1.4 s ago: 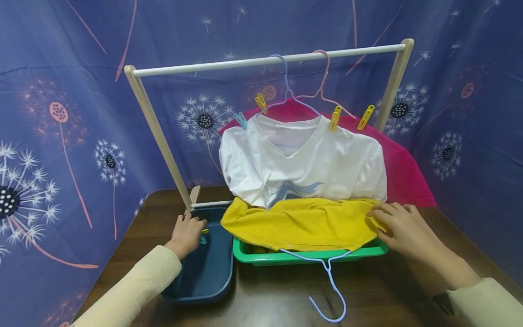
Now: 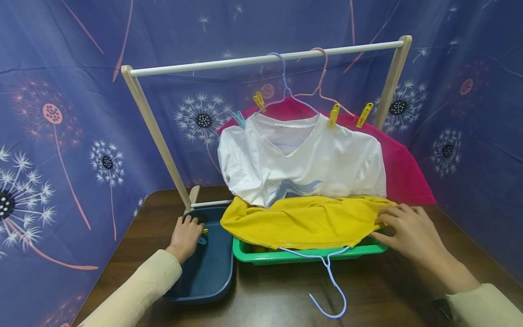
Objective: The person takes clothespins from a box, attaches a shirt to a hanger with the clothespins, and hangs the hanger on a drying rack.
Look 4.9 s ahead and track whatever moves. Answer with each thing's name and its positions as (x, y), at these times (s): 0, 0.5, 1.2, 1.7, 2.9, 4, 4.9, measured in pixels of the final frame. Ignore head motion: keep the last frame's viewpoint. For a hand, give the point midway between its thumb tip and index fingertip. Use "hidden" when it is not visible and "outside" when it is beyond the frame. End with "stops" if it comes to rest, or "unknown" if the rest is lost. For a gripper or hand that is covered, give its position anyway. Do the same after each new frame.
light blue hanger: (327, 263) (328, 255) (328, 232) (326, 219) (318, 191) stops
blue clothespin: (202, 240) (204, 239) (206, 225) (206, 216) (217, 191) (248, 205) (252, 207)
left hand: (200, 236) (201, 238) (205, 229) (206, 217) (218, 193) (251, 204) (255, 206)
right hand: (381, 234) (380, 228) (382, 217) (383, 211) (377, 200) stops

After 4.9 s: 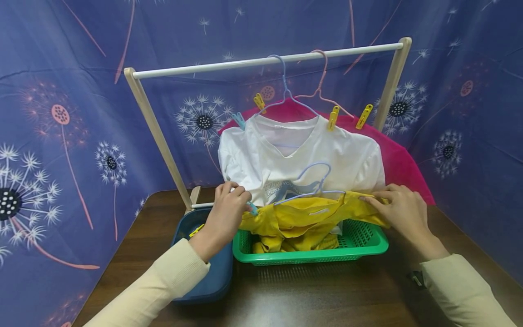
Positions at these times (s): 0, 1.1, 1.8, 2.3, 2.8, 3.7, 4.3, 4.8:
left hand: (255, 207) (253, 207) (232, 204) (217, 209) (214, 221) (210, 226) (213, 230) (212, 234)
right hand: (376, 200) (390, 196) stops

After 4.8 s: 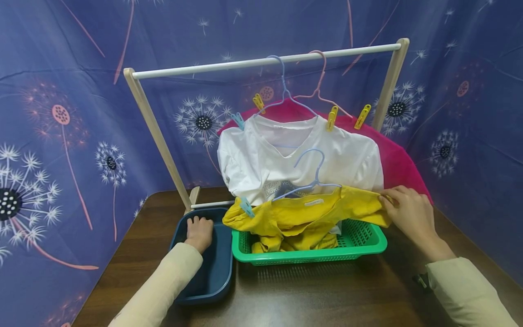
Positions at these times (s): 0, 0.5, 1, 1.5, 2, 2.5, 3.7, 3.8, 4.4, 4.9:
yellow T-shirt: (302, 218) (302, 218) (303, 218) (303, 218) (303, 218) (302, 218) (308, 217) (312, 217) (333, 213) (292, 213)
yellow clothespin: hidden hidden hidden hidden (221, 197) (235, 189) hidden hidden hidden hidden
left hand: (211, 233) (213, 232) (214, 226) (219, 213) (226, 197) (240, 187) (304, 203) (311, 205) (339, 206) (353, 196)

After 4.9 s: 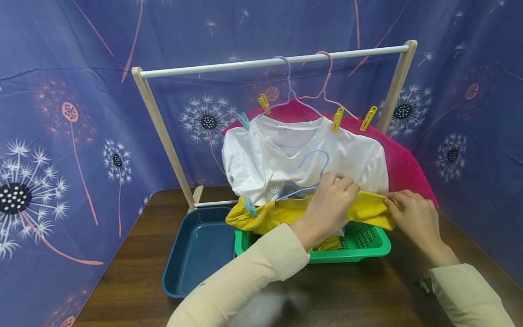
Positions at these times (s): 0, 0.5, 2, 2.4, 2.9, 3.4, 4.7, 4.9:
yellow T-shirt: (296, 213) (294, 210) (295, 208) (295, 210) (338, 216) (309, 218) stops
left hand: (358, 198) (370, 190) (371, 191) (364, 196) (338, 207) (298, 206) (248, 220) (249, 220)

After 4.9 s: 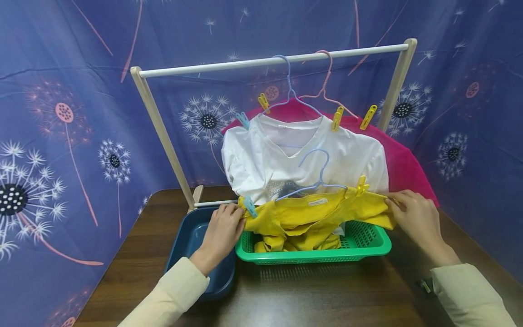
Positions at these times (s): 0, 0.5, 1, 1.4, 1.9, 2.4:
yellow T-shirt: (307, 218) (308, 216) (306, 208) (299, 195) (290, 179) (275, 175)
light blue hanger: (320, 182) (319, 179) (313, 161) (298, 137) (281, 98) (262, 87)
blue clothespin: (250, 207) (247, 205) (233, 186) (218, 165) (200, 129) (190, 118)
yellow clothespin: (361, 185) (362, 182) (361, 166) (349, 144) (334, 107) (310, 94)
left hand: (249, 219) (245, 216) (231, 197) (217, 179) (197, 141) (188, 129)
right hand: (396, 199) (397, 196) (397, 182) (391, 164) (377, 131) (355, 113)

